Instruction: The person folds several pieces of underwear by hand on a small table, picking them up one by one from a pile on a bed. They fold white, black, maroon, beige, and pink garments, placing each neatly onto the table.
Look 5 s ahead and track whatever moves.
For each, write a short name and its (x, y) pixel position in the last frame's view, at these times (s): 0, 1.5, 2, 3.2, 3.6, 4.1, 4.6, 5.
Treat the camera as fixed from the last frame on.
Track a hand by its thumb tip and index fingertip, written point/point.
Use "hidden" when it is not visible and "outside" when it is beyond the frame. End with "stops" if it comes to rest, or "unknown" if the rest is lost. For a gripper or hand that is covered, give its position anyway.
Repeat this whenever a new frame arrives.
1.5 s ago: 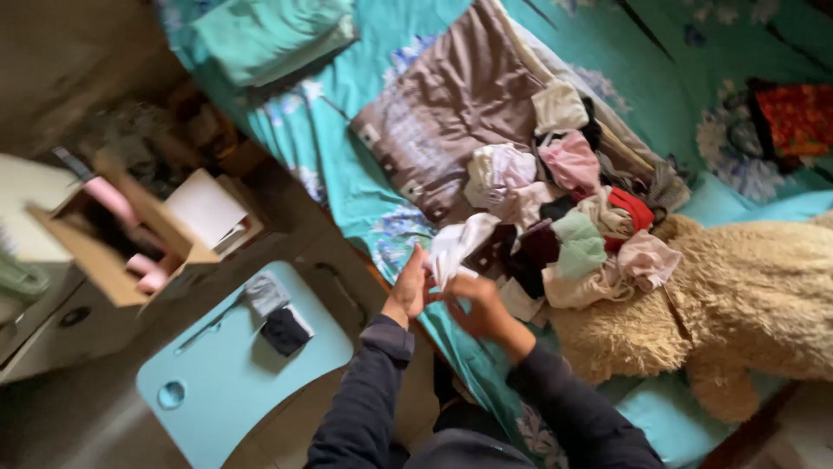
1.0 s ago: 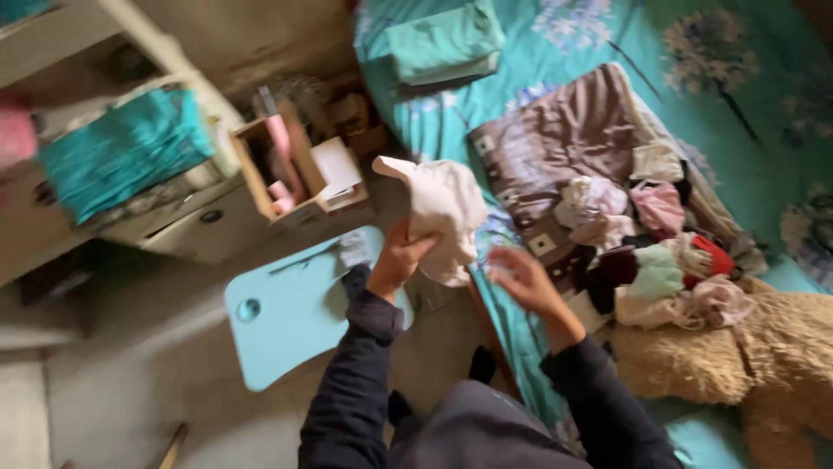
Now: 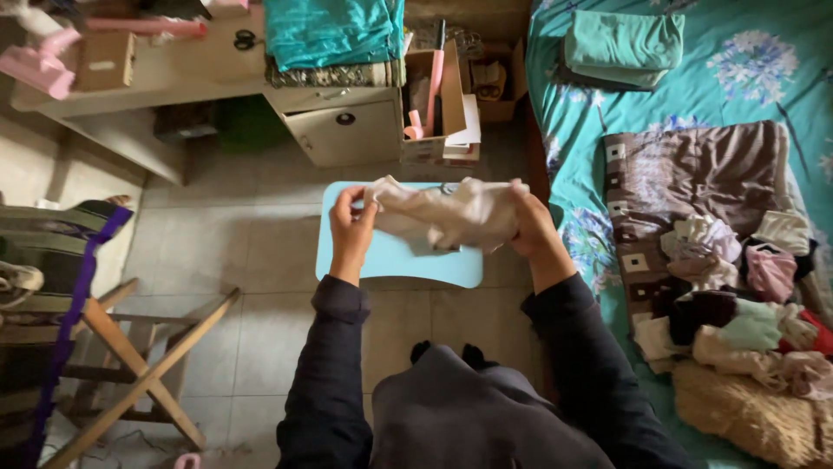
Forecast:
white underwear: (449, 212) (385, 236) (403, 240) (395, 237) (401, 238) (398, 230) (395, 194) (399, 216)
left hand: (375, 198)/(371, 191) (310, 230)/(313, 220) (353, 231)/(353, 228) (356, 250)/(360, 250) (400, 230)/(399, 217) (401, 215)/(397, 207) (383, 198)/(387, 191) (388, 236)/(386, 235)
right hand: (526, 182)/(502, 189) (448, 220)/(452, 214) (449, 219)/(452, 214) (441, 241)/(440, 238) (408, 254)/(404, 242) (416, 217)/(425, 217) (409, 201)/(409, 189) (412, 245)/(410, 240)

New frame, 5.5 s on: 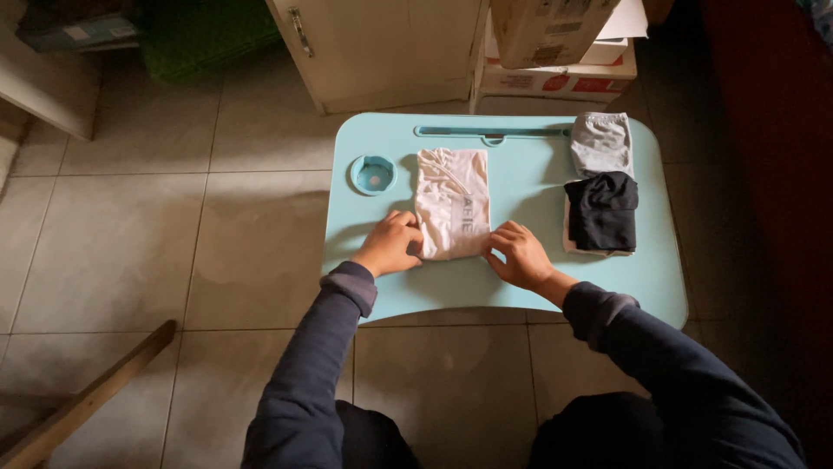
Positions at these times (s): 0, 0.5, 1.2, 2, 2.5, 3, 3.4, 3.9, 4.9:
white underwear: (453, 203) (451, 210) (447, 205) (451, 216) (597, 217) (568, 213) (563, 211) (592, 203) (560, 210)
left hand: (417, 263)/(417, 248) (414, 231)/(426, 228) (423, 203)/(423, 212) (441, 206)/(431, 182) (579, 213)/(580, 212) (565, 210)/(553, 208) (571, 217)/(576, 178) (670, 192)/(673, 128) unknown
right hand: (485, 254)/(486, 250) (478, 263)/(468, 218) (470, 201)/(482, 195) (463, 207)/(473, 184) (614, 177)/(617, 163) (596, 192)/(590, 173) (583, 197)/(588, 168) (626, 220)/(617, 214) unknown

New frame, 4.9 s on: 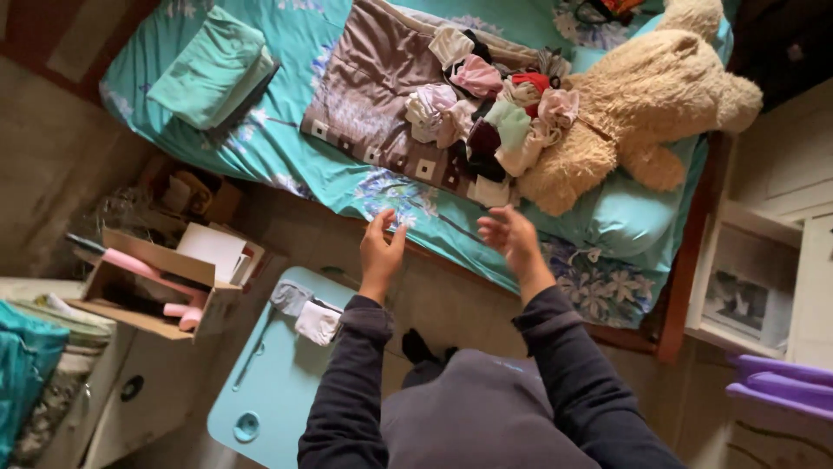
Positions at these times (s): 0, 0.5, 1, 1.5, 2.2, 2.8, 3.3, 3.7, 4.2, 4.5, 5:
black underwear: (487, 165) (487, 165) (487, 165) (499, 152) (473, 76) (465, 109) (452, 144) (461, 146) (403, 144) (401, 159) (400, 166)
left hand: (404, 225)/(391, 209) (422, 142)/(414, 129) (455, 113)/(445, 105) (460, 136)/(450, 130) (487, 84)/(465, 31) (505, 115)/(460, 83) (452, 144)/(434, 134) (446, 129)/(402, 90) (394, 151)/(415, 128) (366, 170)/(393, 139) (342, 215)/(357, 192)
right hand: (509, 206)/(491, 209) (568, 161)/(552, 163) (531, 120)/(525, 123) (496, 160)/(498, 147) (528, 39)/(493, 34) (489, 65)/(462, 37) (464, 90)/(442, 91) (455, 100)/(434, 83) (427, 154)/(406, 85) (420, 87)/(403, 88) (410, 49)/(406, 61)

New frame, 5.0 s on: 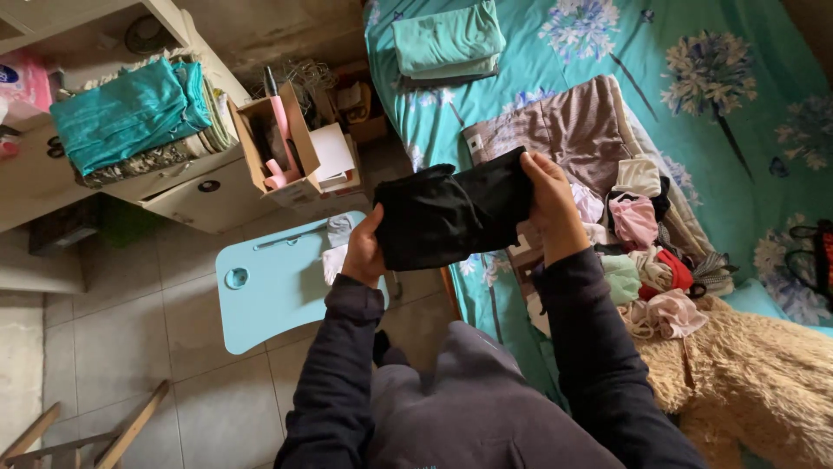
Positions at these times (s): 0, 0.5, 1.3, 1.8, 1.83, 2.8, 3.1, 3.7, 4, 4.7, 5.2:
black underwear: (453, 212) (449, 187) (440, 210) (394, 210) (385, 208) (267, 280) (289, 276) (319, 259) (336, 254) (350, 247) (338, 241)
left hand: (378, 205)/(404, 200) (408, 175)/(448, 169) (405, 207)/(442, 196) (369, 220)/(388, 210) (360, 224)/(376, 210) (189, 283)/(215, 269) (219, 263)/(247, 260) (275, 242)/(281, 238) (299, 243)/(296, 237) (323, 243)/(325, 231) (313, 243)/(312, 228)
right hand: (525, 154)/(514, 158) (506, 222)/(437, 226) (452, 244)/(428, 202) (397, 286)/(363, 261) (387, 281)/(354, 257) (226, 277)/(211, 234) (240, 255)/(236, 248) (305, 249)/(305, 225) (328, 244)/(322, 238) (339, 238)/(336, 229) (346, 236)/(343, 229)

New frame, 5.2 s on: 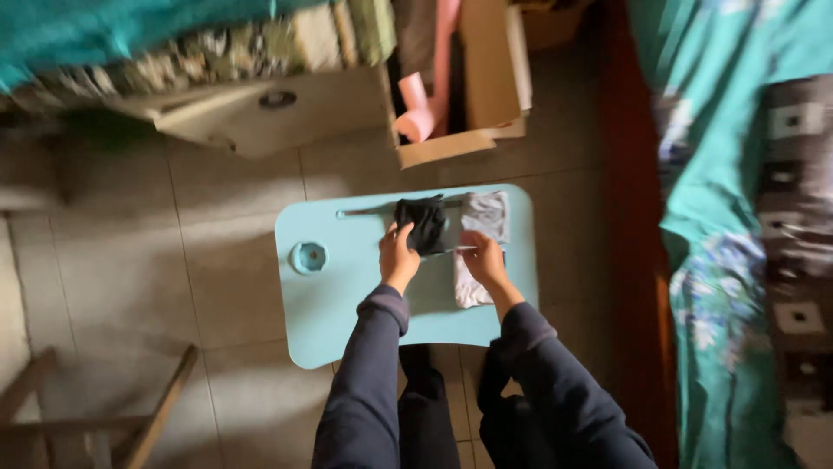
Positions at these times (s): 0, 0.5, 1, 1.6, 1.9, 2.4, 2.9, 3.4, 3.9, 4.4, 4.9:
black underwear: (422, 224) (357, 202) stops
left hand: (410, 250)/(411, 222) (599, 333)/(609, 304) outside outside outside outside outside outside outside outside outside
right hand: (467, 249)/(461, 234) (661, 344)/(655, 324) outside outside outside outside outside outside outside outside outside

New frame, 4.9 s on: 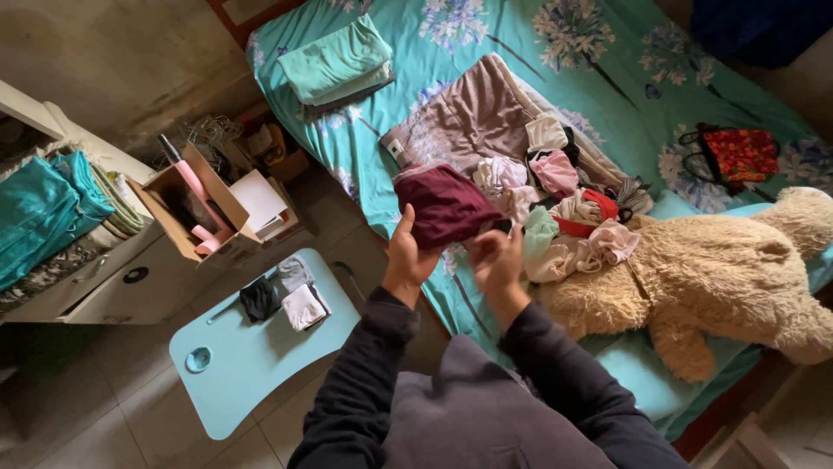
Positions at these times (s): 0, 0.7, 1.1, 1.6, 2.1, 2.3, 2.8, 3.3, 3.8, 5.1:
maroon underwear: (445, 206) (455, 241) (453, 245) (457, 223) (430, 240) (430, 222) (429, 214) (425, 215) (427, 223) (412, 232)
left hand: (411, 202)/(437, 188) (387, 233)/(431, 216) (428, 251)/(441, 227) (385, 216)/(430, 208) (366, 212)/(422, 201) (369, 211)/(407, 192) (381, 209)/(422, 187) (357, 216)/(411, 186) (382, 214)/(418, 194) (395, 216)/(412, 191)
right hand: (520, 224)/(488, 239) (478, 223)/(462, 209) (486, 206)/(462, 206) (490, 193)/(465, 186) (456, 214)/(450, 198) (465, 208)/(456, 195) (463, 216)/(468, 200) (455, 220)/(460, 209) (374, 259)/(371, 233) (455, 221)/(456, 188)

